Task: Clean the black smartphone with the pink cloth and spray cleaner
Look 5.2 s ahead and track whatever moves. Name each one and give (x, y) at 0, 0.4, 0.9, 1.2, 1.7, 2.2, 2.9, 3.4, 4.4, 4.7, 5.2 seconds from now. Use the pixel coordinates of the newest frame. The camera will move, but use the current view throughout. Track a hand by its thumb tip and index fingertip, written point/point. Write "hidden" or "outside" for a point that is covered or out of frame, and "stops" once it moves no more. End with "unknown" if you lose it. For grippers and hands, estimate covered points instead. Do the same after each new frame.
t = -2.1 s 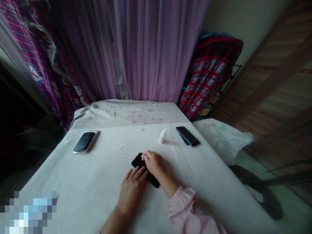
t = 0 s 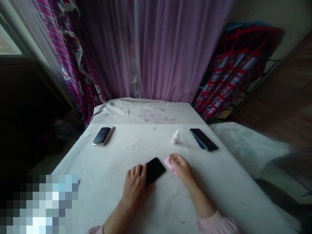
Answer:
pink cloth: (170, 163) (162, 158) (161, 154) (159, 155) (152, 159) (153, 158) (153, 161) (156, 164) (161, 165) (165, 165) (166, 165)
left hand: (149, 182)/(147, 164) (156, 176)/(150, 159) (152, 182)/(146, 163) (151, 183)/(146, 163) (154, 188)/(147, 164) (152, 186)/(147, 164) (155, 189)/(147, 164) (152, 186)/(147, 165) (148, 184)/(146, 164) stops
right hand: (168, 157)/(168, 157) (163, 157)/(159, 157) (165, 154)/(158, 152) (159, 155)/(156, 154) (153, 160)/(151, 160) (155, 159)/(152, 159) (156, 162)/(152, 161) (158, 164)/(154, 163) (164, 167)/(159, 166) (169, 166)/(163, 165) (168, 167)/(163, 166)

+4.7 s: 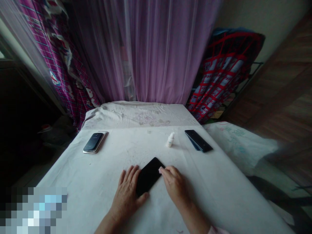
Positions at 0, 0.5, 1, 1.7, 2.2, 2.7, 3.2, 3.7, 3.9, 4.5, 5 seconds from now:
pink cloth: (161, 170) (162, 170) (160, 176) (161, 163) (153, 156) (157, 186) (148, 158) (152, 167) (148, 156) (150, 163) (150, 175)
left hand: (144, 191)/(142, 170) (143, 190)/(142, 170) (144, 189)/(142, 169) (143, 189)/(142, 169) (143, 189)/(142, 169) (135, 177)/(139, 170) (148, 190)/(141, 171) stops
right hand: (165, 171)/(159, 170) (164, 172)/(159, 172) (163, 177)/(159, 177) (163, 162)/(160, 164) (153, 156)/(152, 158) (160, 185)/(156, 187) (150, 156)/(147, 159) (153, 166)/(151, 170) (149, 154)/(147, 157) (151, 162)/(148, 164) (151, 174)/(148, 176)

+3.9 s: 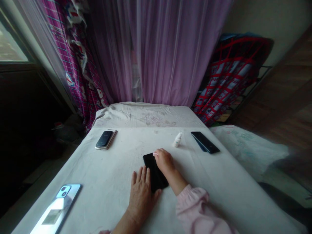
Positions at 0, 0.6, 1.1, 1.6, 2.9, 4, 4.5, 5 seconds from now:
pink cloth: (155, 154) (157, 161) (158, 172) (153, 157) (149, 157) (162, 160) (167, 168) (160, 159)
left hand: (156, 187)/(150, 169) (156, 187)/(150, 169) (156, 187)/(152, 169) (158, 187)/(150, 169) (155, 187)/(149, 171) (154, 182)/(148, 165) (150, 185)/(147, 166) (148, 183)/(148, 165)
right hand: (156, 152)/(154, 155) (159, 160)/(156, 162) (159, 171)/(156, 173) (154, 157)/(152, 158) (149, 157)/(147, 159) (163, 158)/(161, 160) (169, 168)/(164, 168) (161, 158)/(158, 160)

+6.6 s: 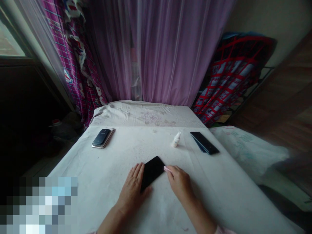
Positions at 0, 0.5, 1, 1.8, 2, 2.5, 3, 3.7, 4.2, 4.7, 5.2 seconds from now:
black smartphone: (150, 173) (149, 171) (145, 172) (147, 173) (146, 173) (147, 172) (149, 168) (149, 165) (149, 164) (149, 162) (146, 162)
pink cloth: (166, 168) (151, 180) (151, 163) (154, 157) (148, 163) (150, 169) (164, 162) (161, 155) (153, 160) (141, 170) (150, 155)
left hand: (147, 184)/(145, 165) (143, 183)/(144, 164) (144, 183)/(140, 166) (142, 182)/(142, 164) (147, 182)/(143, 163) (147, 181)/(143, 163) (148, 176)/(145, 166) (146, 175)/(148, 168) (145, 173)/(148, 167) (142, 174)/(147, 170) (141, 173)/(146, 165)
right hand: (168, 169)/(164, 170) (154, 181)/(149, 183) (152, 164)/(149, 166) (156, 157)/(153, 159) (150, 162)/(147, 164) (154, 168)/(150, 170) (167, 164)/(162, 160) (163, 156)/(158, 153) (157, 161)/(151, 158) (145, 173)/(138, 169) (153, 156)/(147, 154)

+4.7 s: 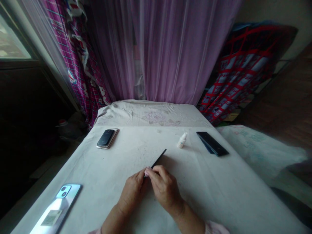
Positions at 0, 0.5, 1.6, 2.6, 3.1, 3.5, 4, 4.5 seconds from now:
black smartphone: (155, 164) (151, 164) (151, 163) (147, 161) (154, 160) (155, 162) (157, 161) (161, 164)
pink cloth: (147, 173) (155, 157) (163, 155) (158, 156) (162, 146) (159, 151) (160, 149) (177, 154)
left hand: (147, 177)/(152, 172) (147, 175)/(151, 167) (145, 173)/(149, 167) (143, 161)/(143, 157) (152, 161)/(155, 156) (153, 162)/(157, 156) (153, 167)/(157, 163) (151, 171)/(154, 166)
right hand: (151, 176)/(144, 172) (159, 158)/(153, 156) (164, 154)/(160, 155) (159, 155)/(156, 158) (165, 147)/(157, 145) (162, 150)/(155, 149) (164, 149)/(157, 148) (179, 154)/(175, 151)

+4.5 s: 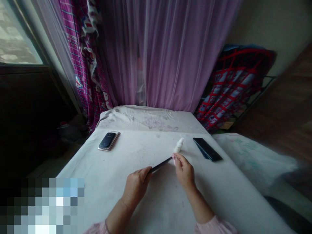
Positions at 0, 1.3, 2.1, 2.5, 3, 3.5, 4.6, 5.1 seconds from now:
black smartphone: (159, 166) (156, 168) (157, 166) (154, 168) (158, 163) (158, 161) (154, 162) (148, 175)
pink cloth: (174, 158) (147, 170) (150, 166) (167, 156) (171, 149) (173, 149) (175, 148) (168, 162)
left hand: (149, 173)/(152, 168) (147, 177)/(151, 173) (146, 176)/(151, 173) (145, 176)/(147, 178) (156, 160)/(158, 158) (155, 161)/(158, 160) (150, 156)/(150, 156) (137, 175)/(135, 164)
right hand: (176, 158)/(172, 155) (149, 173)/(144, 170) (151, 171)/(146, 168) (171, 157)/(165, 153) (175, 151)/(169, 147) (176, 151)/(169, 148) (178, 149)/(171, 147) (172, 163)/(166, 161)

